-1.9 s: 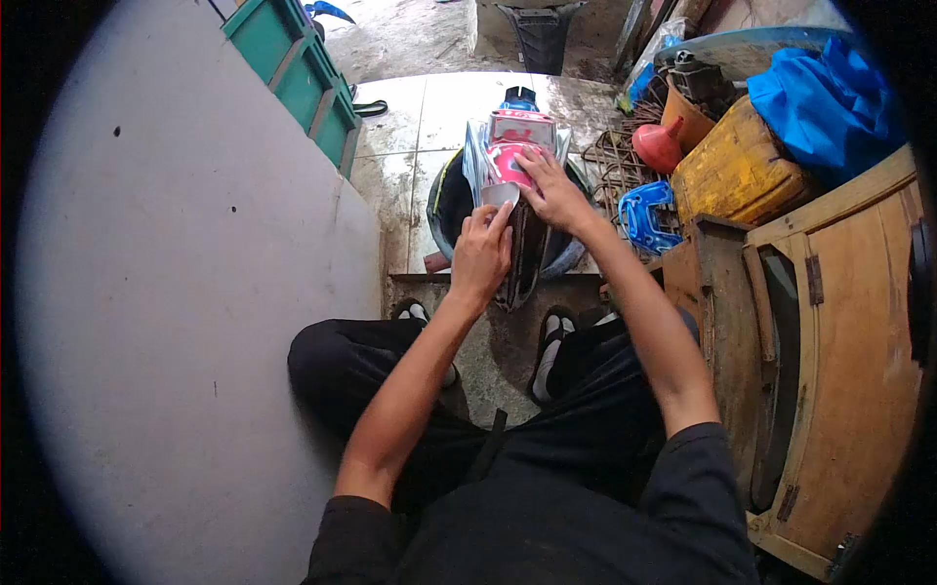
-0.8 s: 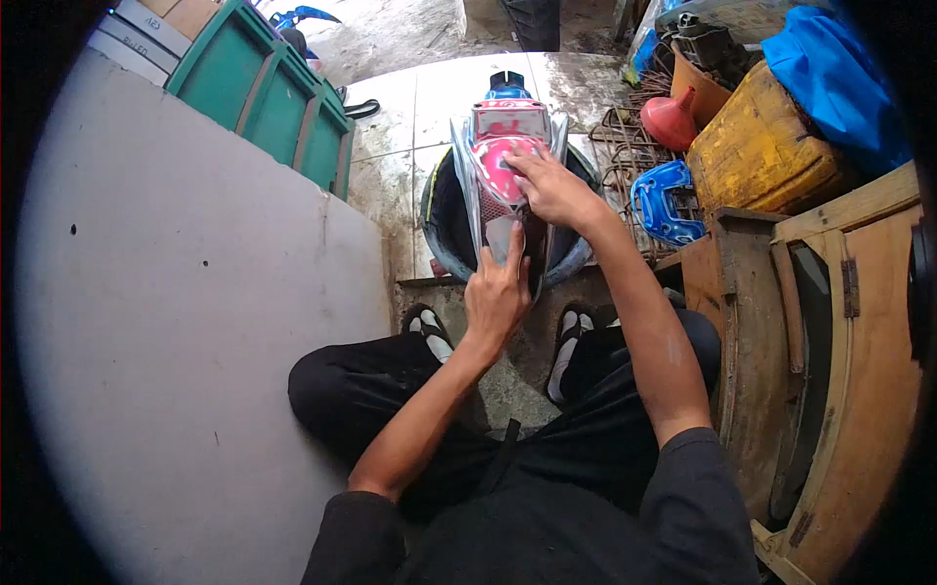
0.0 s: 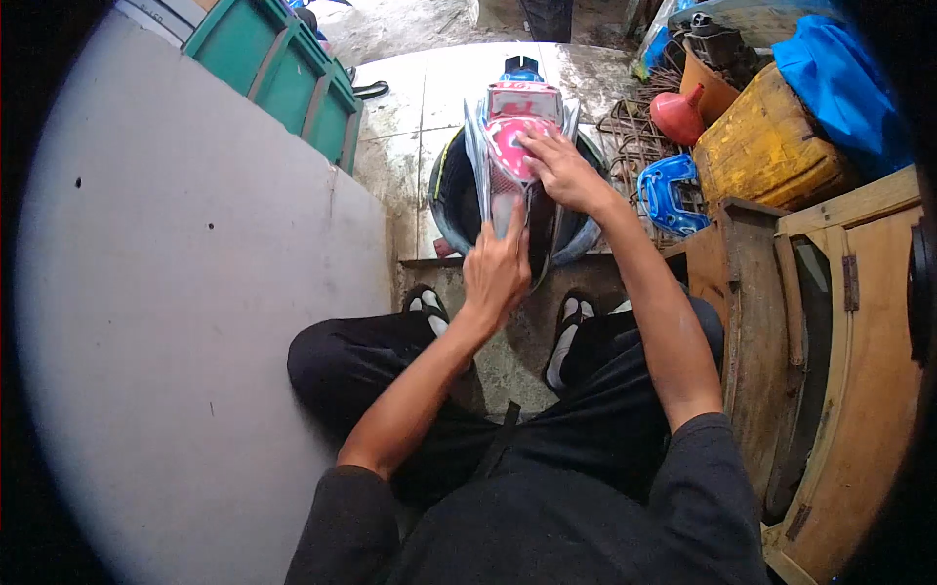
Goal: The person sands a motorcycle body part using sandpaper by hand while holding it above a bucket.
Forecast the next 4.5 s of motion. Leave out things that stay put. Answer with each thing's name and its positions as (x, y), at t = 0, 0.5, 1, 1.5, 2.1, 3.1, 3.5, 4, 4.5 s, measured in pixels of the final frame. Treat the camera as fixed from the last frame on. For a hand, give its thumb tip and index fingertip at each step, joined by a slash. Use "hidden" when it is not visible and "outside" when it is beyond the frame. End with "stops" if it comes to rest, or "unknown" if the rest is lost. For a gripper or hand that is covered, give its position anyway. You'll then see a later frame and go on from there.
gray sandpaper piece: (505, 209) (504, 184) (509, 219) (504, 197) (510, 214) (506, 194) (509, 230) (509, 239) (507, 266)
left hand: (523, 237)/(517, 198) (527, 206)/(514, 167) (528, 237)/(519, 199) (522, 222)/(515, 184) (526, 242)/(519, 206) (525, 214)/(517, 178) (526, 259)/(519, 220) (526, 266)/(519, 228) (526, 285)/(516, 249)

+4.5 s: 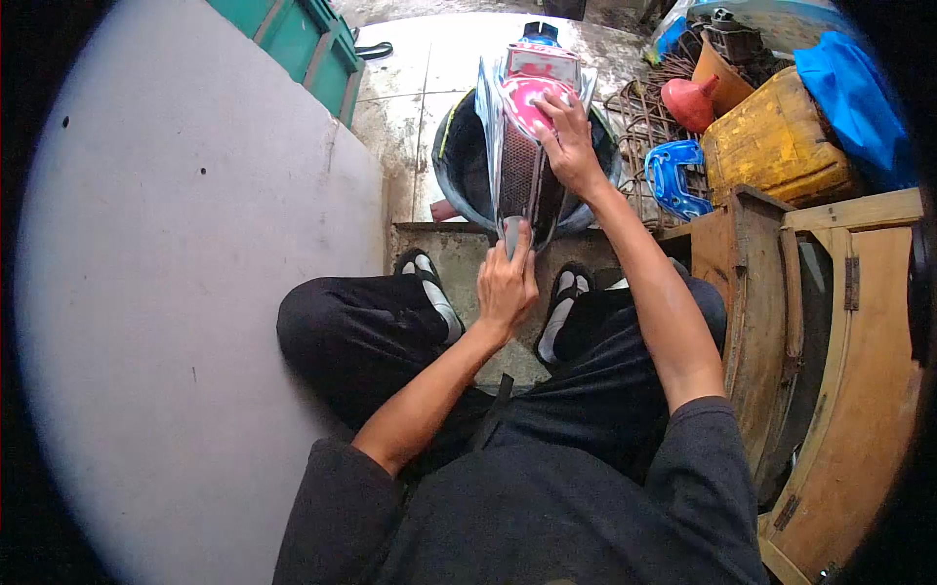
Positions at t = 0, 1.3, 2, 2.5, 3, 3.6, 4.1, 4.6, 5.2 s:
gray sandpaper piece: (514, 231) (517, 212) (515, 222) (514, 217) (514, 186) (521, 230) (524, 216) (512, 207) (497, 180)
left hand: (531, 252)/(525, 214) (533, 243)/(525, 203) (528, 254)/(524, 214) (503, 247)/(527, 210) (511, 211)/(534, 183) (505, 243)/(520, 234) (519, 233)/(529, 222) (522, 225)/(517, 196) (507, 196)/(503, 173)

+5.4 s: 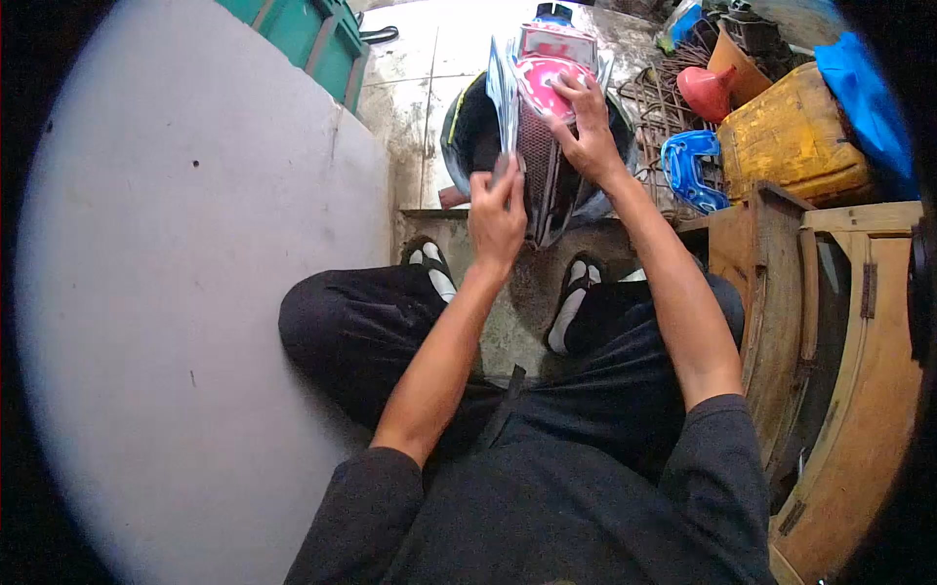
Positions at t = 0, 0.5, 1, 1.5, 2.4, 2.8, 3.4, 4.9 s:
gray sandpaper piece: (508, 164) (517, 184) (512, 178) (511, 167) (511, 161) (514, 136) (508, 129) (522, 214)
left hand: (519, 180)/(514, 156) (530, 199)/(525, 174) (524, 191)/(519, 167) (522, 183)/(518, 161) (526, 182)/(519, 158) (522, 147)/(518, 129) (523, 142)/(519, 130) (535, 227)/(528, 200)

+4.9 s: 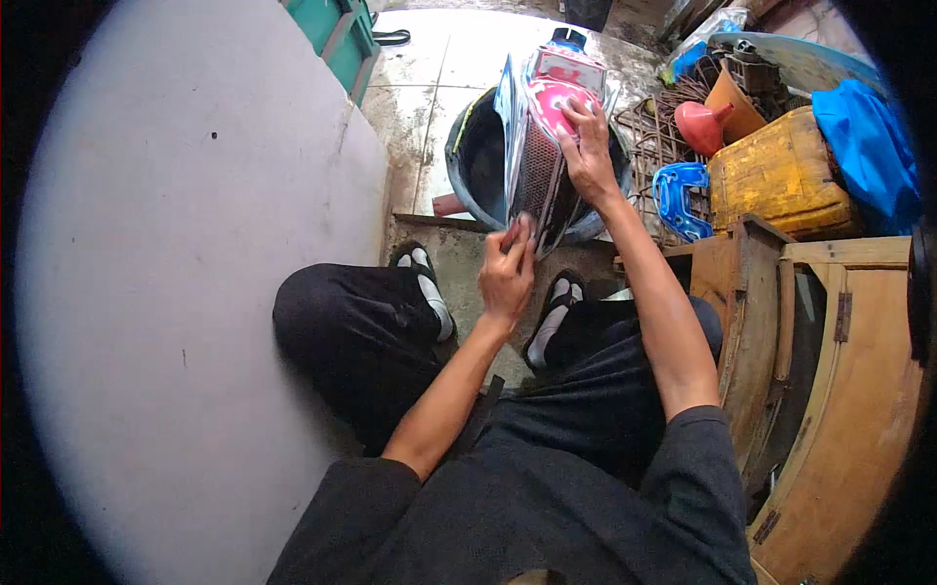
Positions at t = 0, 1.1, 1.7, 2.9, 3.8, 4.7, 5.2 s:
right hand: (558, 133)/(562, 106) (556, 136)/(564, 107) (560, 133)/(564, 106) (557, 136)/(613, 125) (578, 129)/(606, 139) (543, 132)/(564, 100) (543, 131)/(562, 99)

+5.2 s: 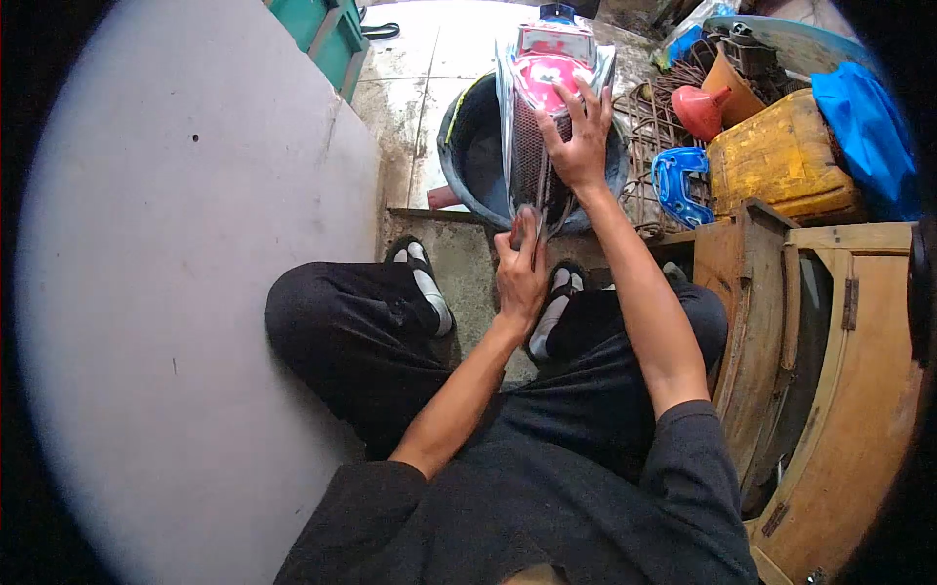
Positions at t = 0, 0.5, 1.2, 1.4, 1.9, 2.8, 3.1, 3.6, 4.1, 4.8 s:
gray sandpaper piece: (524, 219) (524, 215) (521, 230) (520, 204) (520, 198) (525, 250) (523, 220) (521, 254) (521, 234) (523, 251)
left hand: (543, 240)/(529, 207) (534, 245)/(529, 208) (535, 249)/(528, 217) (532, 228)/(524, 194) (533, 221)/(521, 186) (538, 261)/(534, 230) (538, 240)/(532, 206) (532, 268)/(528, 236) (531, 252)/(525, 221) (531, 267)/(529, 237)
right hand: (536, 117)/(555, 84) (538, 118)/(554, 86) (540, 118)/(555, 88) (535, 120)/(563, 88) (562, 111)/(607, 112) (568, 112)/(611, 112) stops

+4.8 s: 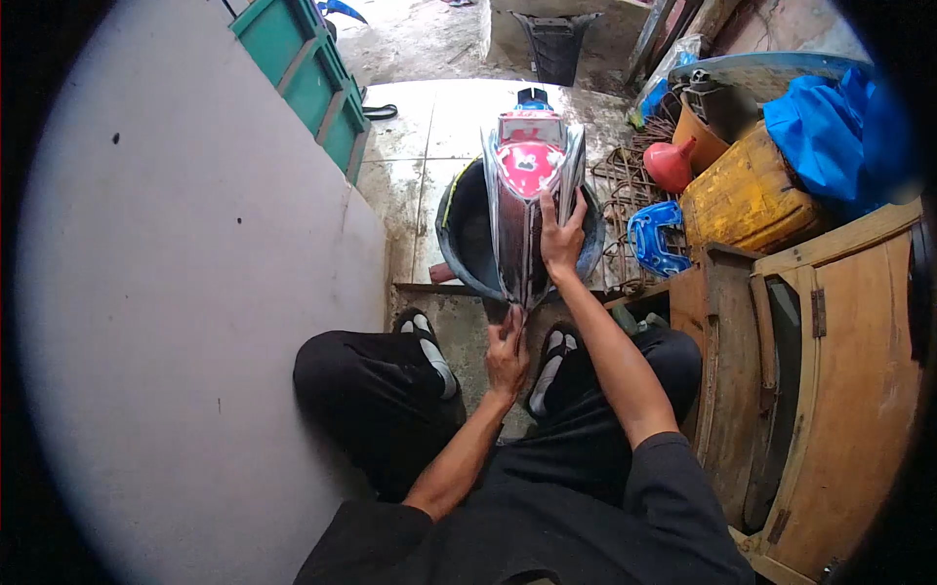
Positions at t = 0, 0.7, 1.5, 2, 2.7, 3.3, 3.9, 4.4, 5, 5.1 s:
gray sandpaper piece: (514, 317) (511, 316) (510, 302) (512, 301) (511, 309) (509, 308) (511, 277) (510, 316) (512, 284) (513, 314)
left hand: (522, 330)/(518, 304) (519, 324)/(515, 297) (521, 317)/(514, 290) (526, 315)/(517, 287) (522, 321)/(515, 294) (518, 322)/(516, 298) (520, 301)/(514, 274) (519, 323)/(514, 299) (520, 301)/(515, 275) (519, 328)/(516, 304)

